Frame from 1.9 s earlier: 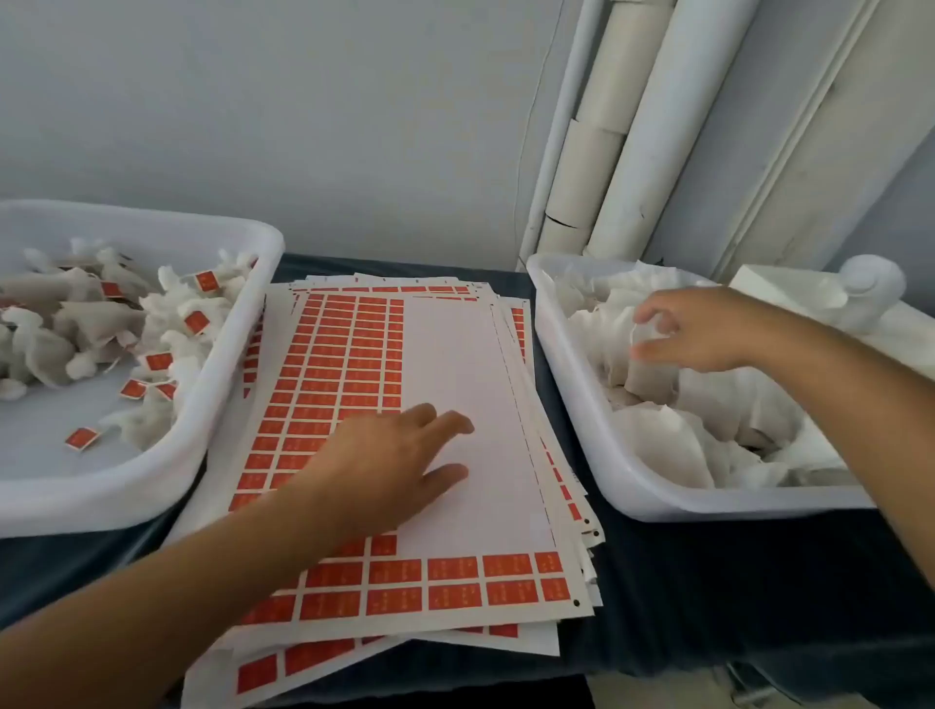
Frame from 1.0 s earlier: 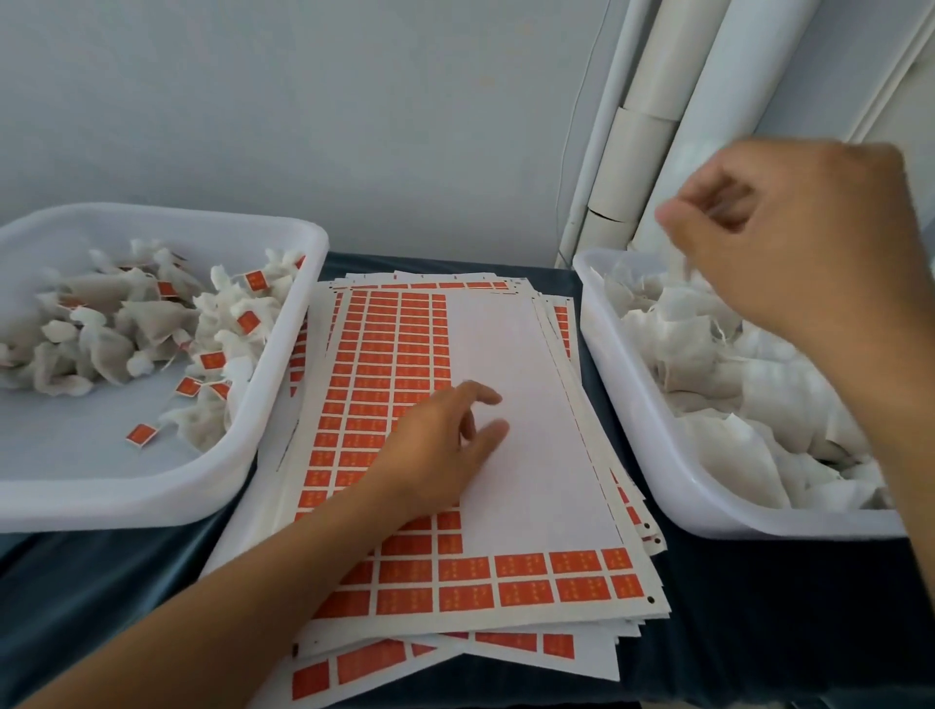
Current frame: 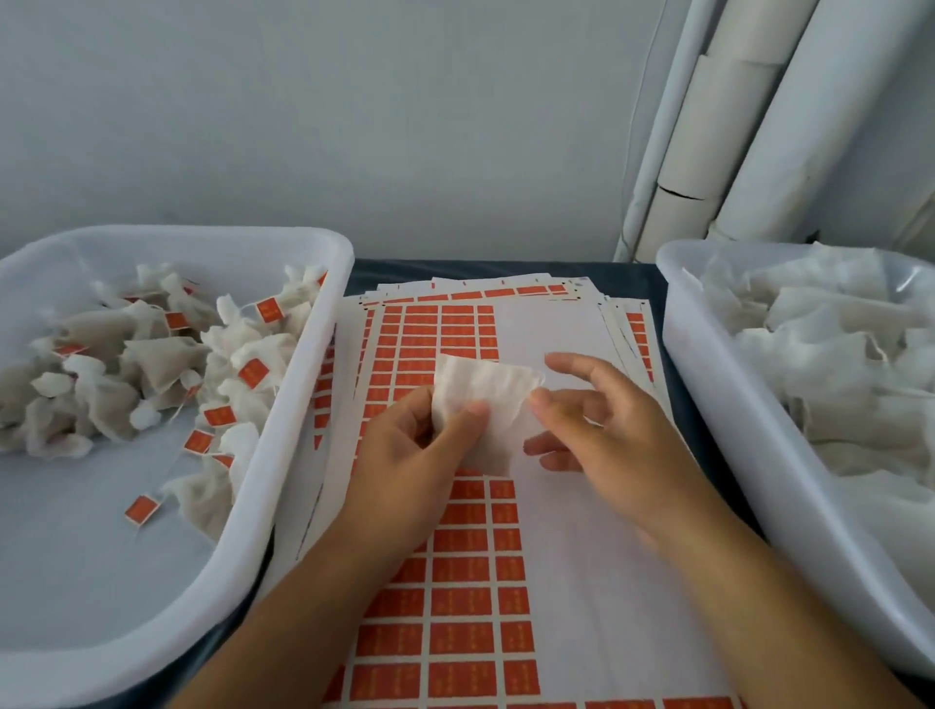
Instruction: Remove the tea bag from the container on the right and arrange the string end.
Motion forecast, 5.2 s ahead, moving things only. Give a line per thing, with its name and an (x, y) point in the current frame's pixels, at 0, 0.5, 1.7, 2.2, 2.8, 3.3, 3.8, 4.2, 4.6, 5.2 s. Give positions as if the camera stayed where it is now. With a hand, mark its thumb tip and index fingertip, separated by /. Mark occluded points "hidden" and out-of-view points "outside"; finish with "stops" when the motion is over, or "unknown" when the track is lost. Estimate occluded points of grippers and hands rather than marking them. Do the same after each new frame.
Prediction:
white drawstring tea bag: (486, 412) (489, 407) (502, 436) (510, 446) (499, 422) (491, 403) (531, 478) (542, 490) (522, 493) (516, 480)
left hand: (477, 401)/(475, 394) (489, 388)/(482, 395) (528, 453)/(506, 432) (541, 450)/(519, 437) (499, 409)/(542, 439) (483, 370)/(510, 405) (563, 470)/(553, 498) (524, 434)/(524, 504) (506, 415)/(516, 491) (485, 386)/(518, 438)
right hand: (530, 386)/(538, 355) (563, 388)/(557, 415) (617, 336)/(606, 355) (592, 357)/(575, 370) (533, 409)/(502, 430) (532, 404)/(513, 439) (528, 422)/(505, 441) (532, 418)/(504, 394) (522, 450)/(518, 430) (496, 470)/(487, 433)

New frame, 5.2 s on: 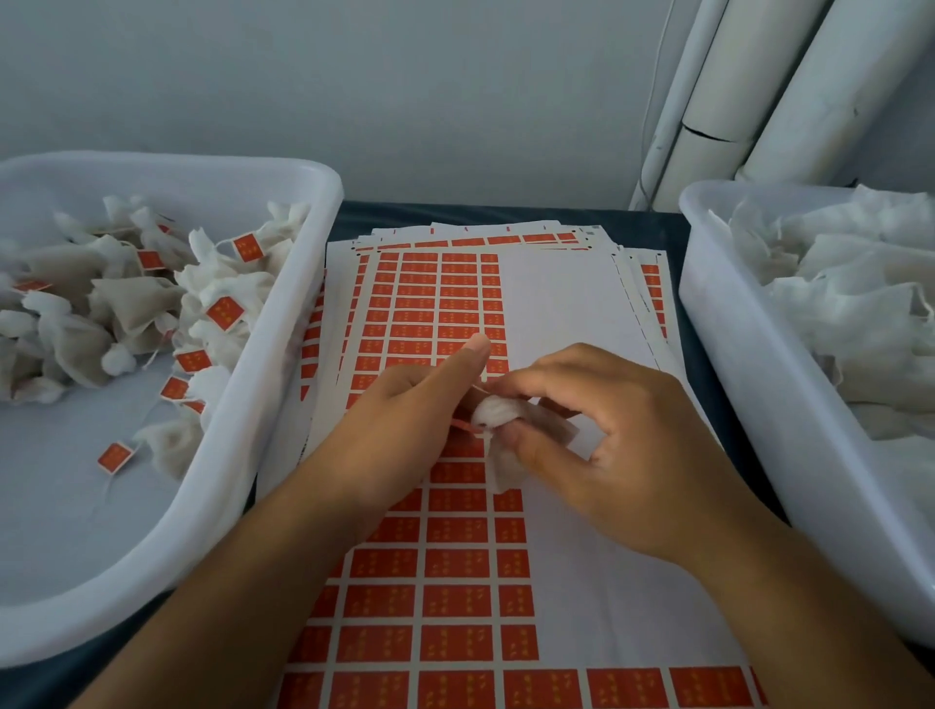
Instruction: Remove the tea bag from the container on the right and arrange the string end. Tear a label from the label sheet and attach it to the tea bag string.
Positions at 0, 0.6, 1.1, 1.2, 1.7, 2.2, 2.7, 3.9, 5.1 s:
white drawstring tea bag: (514, 436) (538, 421) (538, 425) (540, 425) (557, 436) (561, 453) (563, 448) (538, 439) (558, 459)
left hand: (483, 331)/(518, 391) (530, 386)/(536, 413) (531, 361)/(535, 401) (534, 362)/(535, 399) (531, 378)/(518, 343) (523, 390)/(514, 375) (516, 394)/(505, 383) (496, 366)/(474, 355) outside/(206, 649)
right hand: (492, 424)/(483, 384) (537, 371)/(529, 388) (544, 353)/(511, 388) (547, 352)/(503, 377) (552, 355)/(517, 355) (543, 371)/(510, 385) (536, 369)/(519, 409) (522, 392)/(530, 349) (606, 673)/(579, 563)

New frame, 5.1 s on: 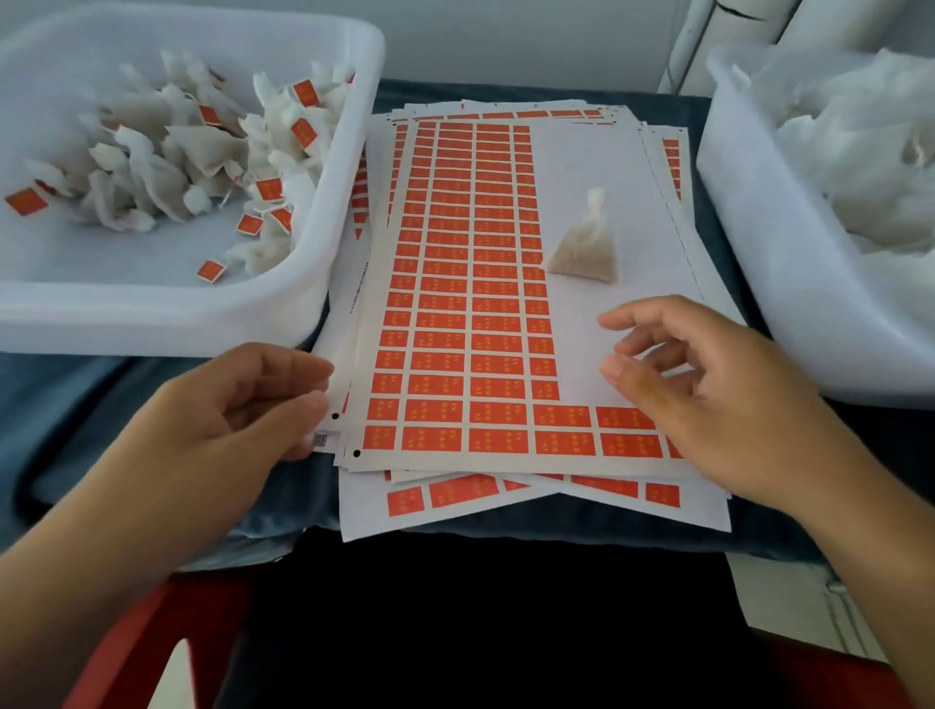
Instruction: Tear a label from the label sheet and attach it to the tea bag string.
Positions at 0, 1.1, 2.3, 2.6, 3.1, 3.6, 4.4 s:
small red label: hidden (751, 437) (751, 437) (751, 437) (691, 413) (678, 421) (686, 426)
sheet of red labels: (541, 263) (541, 263) (529, 258) (524, 258) stops
left hand: (319, 398)/(322, 368) (598, 465)/(582, 413) (702, 456)/(684, 430) (677, 433)/(667, 421) (739, 428)/(703, 391) (705, 449)/(682, 413) (685, 437)/(670, 432)
right hand: (619, 356)/(599, 318) (773, 420)/(792, 381) (753, 429)/(749, 406) (739, 394)/(745, 360) (712, 398)/(721, 352) (714, 426)/(694, 380) (721, 423)/(734, 387)

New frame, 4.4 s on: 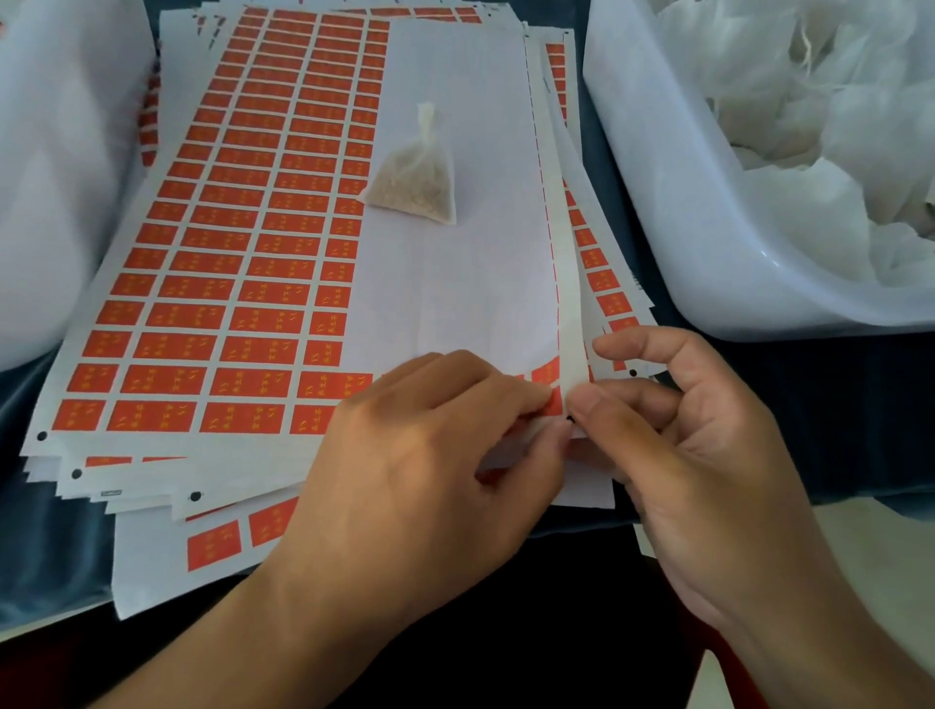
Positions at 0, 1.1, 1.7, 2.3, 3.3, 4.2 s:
small red label: (549, 401) (514, 350) (410, 126) (485, 12) (449, 7) (401, 60)
left hand: (550, 413)/(539, 405) (510, 320)/(514, 348) (403, 174)/(405, 180) (494, 119)/(439, 41) (421, 90)/(433, 51) (411, 89)/(441, 51)
right hand: (585, 396)/(601, 346) (638, 398)/(643, 358) (426, 99)/(405, 134) (498, 58)/(502, 49) (482, 29)/outside (424, 84)/(443, 15)

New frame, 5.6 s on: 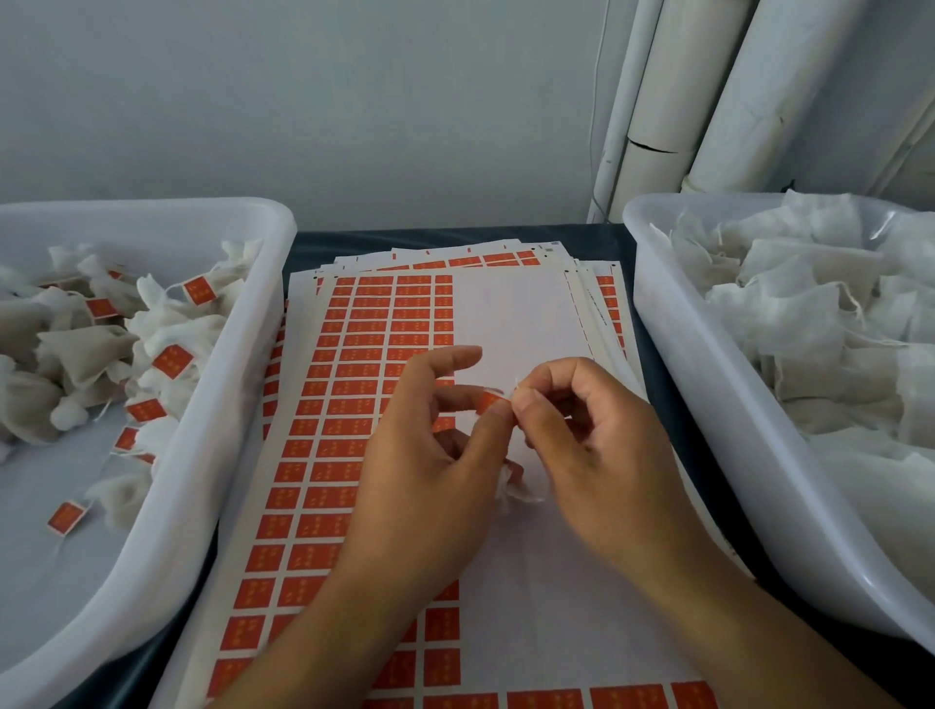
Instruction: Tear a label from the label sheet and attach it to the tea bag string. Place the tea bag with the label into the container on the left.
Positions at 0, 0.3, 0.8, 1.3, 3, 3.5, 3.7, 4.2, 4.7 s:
white drawstring tea bag: (514, 485) (514, 485) (522, 483) (507, 479) (90, 530) (122, 544) stops
small red label: (491, 401) (500, 400) (520, 413) (506, 399) hidden hidden hidden hidden hidden
white drawstring tea bag: hidden hidden hidden hidden hidden hidden hidden (843, 338) (817, 324)
left hand: (513, 399)/(484, 342) (524, 405)/(491, 374) (529, 424)/(521, 410) (507, 400)/(515, 416) unknown
right hand: (529, 392)/(512, 392) (524, 391)/(516, 397) (533, 393)/(526, 396) (525, 402)/(502, 397) outside (240, 408)/(281, 376) (537, 459)/(538, 414) (877, 252)/(883, 214) (815, 304)/(806, 271)

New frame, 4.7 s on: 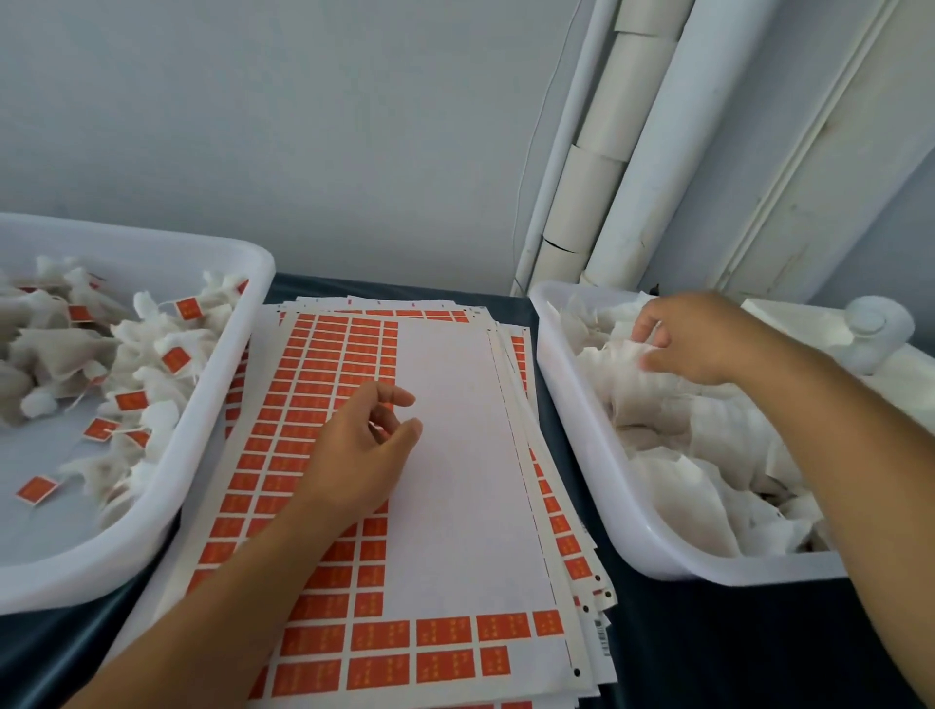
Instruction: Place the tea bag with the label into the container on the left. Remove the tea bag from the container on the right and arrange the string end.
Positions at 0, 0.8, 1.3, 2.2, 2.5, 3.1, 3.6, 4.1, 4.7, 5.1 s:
white drawstring tea bag: (637, 377) (393, 415) (376, 401) (399, 421) (405, 426) (394, 428) (416, 429) (400, 388) (386, 379) (401, 442)
left hand: (417, 413)/(410, 393) (399, 385)/(395, 368) (373, 377)/(359, 356) (443, 418)/(433, 410) (438, 441)/(406, 453) (424, 430)/(396, 446) (440, 407)/(421, 405) (394, 381)/(413, 432) (384, 360)/(388, 384) (428, 438)/(410, 468)
right hand: (638, 365)/(634, 344) (390, 374)/(399, 362) (417, 380)/(414, 418) (431, 357)/(418, 400) (459, 351)/(457, 383) (449, 350)/(431, 378) (460, 340)/(438, 371) (386, 396)/(374, 432) (434, 366)/(412, 383) (410, 402)/(390, 420)

